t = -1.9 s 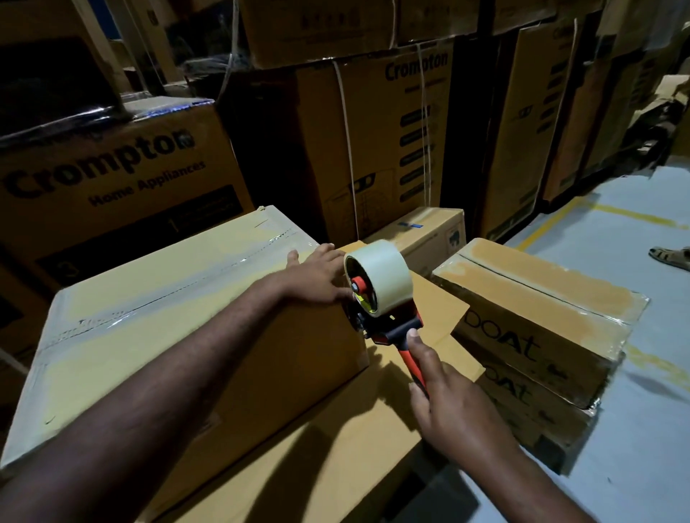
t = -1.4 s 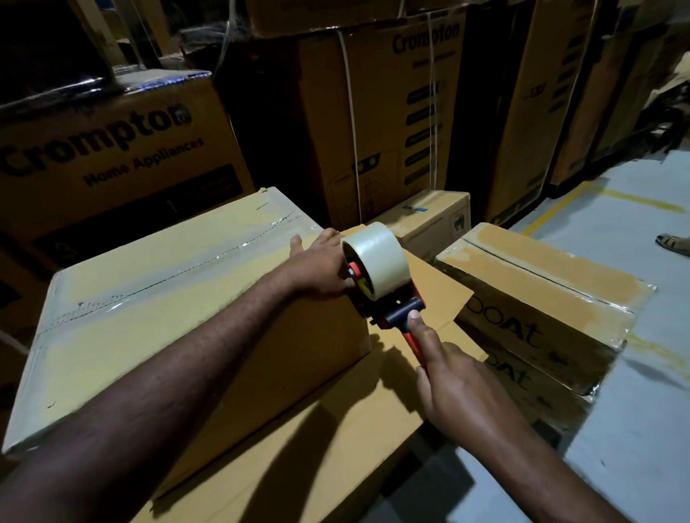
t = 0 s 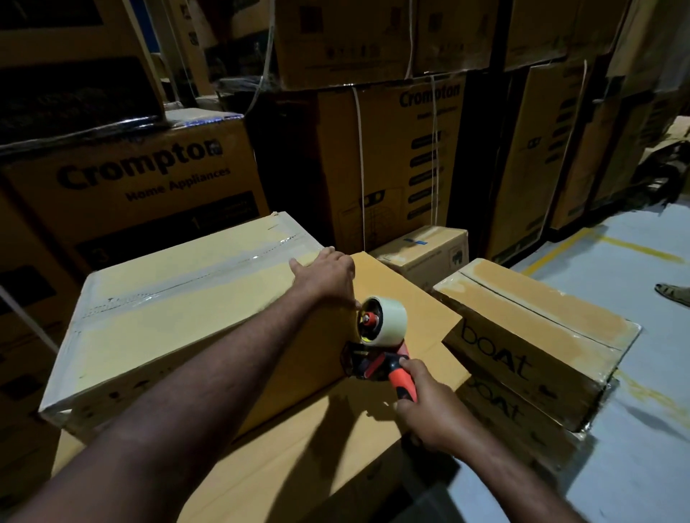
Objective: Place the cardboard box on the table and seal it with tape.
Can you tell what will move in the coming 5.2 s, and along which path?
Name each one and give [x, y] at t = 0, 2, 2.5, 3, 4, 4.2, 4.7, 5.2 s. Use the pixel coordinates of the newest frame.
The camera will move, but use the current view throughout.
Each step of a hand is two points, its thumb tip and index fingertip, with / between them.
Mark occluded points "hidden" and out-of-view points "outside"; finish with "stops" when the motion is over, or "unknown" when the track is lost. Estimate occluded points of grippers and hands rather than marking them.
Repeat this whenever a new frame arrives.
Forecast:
red tape dispenser: [379, 348] [319, 308] stops
plain taped cardboard box: [205, 318] hidden hidden [163, 333] [163, 333] [163, 333] [163, 333] [186, 332]

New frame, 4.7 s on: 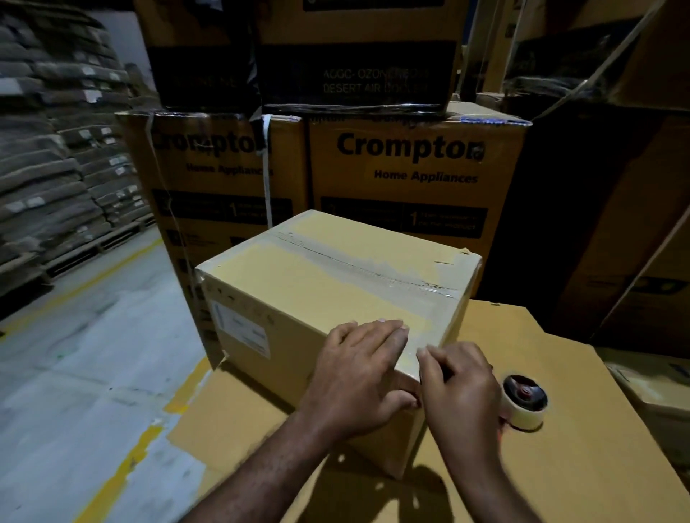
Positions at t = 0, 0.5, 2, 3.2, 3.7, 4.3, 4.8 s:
plain taped cardboard box: [336, 313] [350, 321] [367, 315] [331, 335] [313, 332] [418, 294] outside
left hand: [415, 398]/[403, 334] [281, 273]/[283, 261] [194, 259]/[212, 261] [326, 362]/[261, 362] [178, 277]/[180, 262] [278, 214]/[295, 187] [630, 316]/[674, 314]
right hand: [427, 355]/[428, 361] [418, 400]/[419, 379] [369, 227]/[388, 219] [435, 273]/[440, 276] [424, 250]/[420, 254] outside/[673, 252] unknown

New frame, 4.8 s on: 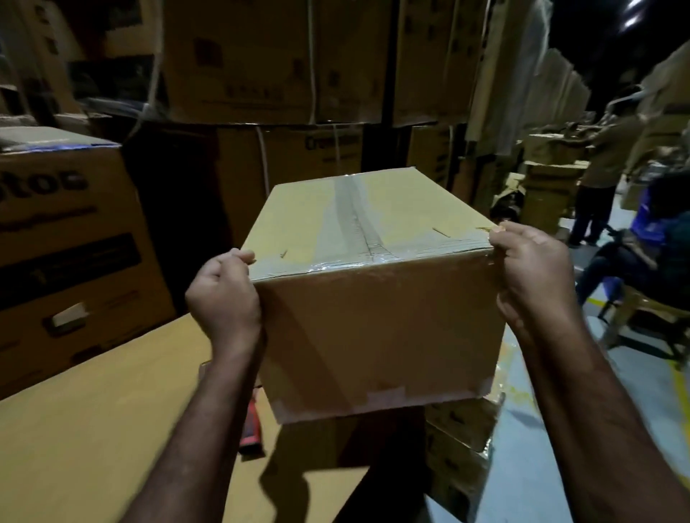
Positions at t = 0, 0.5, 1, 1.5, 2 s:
plain taped cardboard box: [377, 291] [491, 262] [456, 296] [446, 294] [450, 293]
left hand: [235, 267]/[251, 253] [397, 227]/[403, 221] [389, 278]/[394, 274] [385, 278]/[388, 275] [400, 279]/[390, 272]
right hand: [491, 230]/[491, 220] [584, 256]/[592, 255] [506, 331]/[509, 320] [482, 333]/[484, 324] [469, 313]/[474, 311]

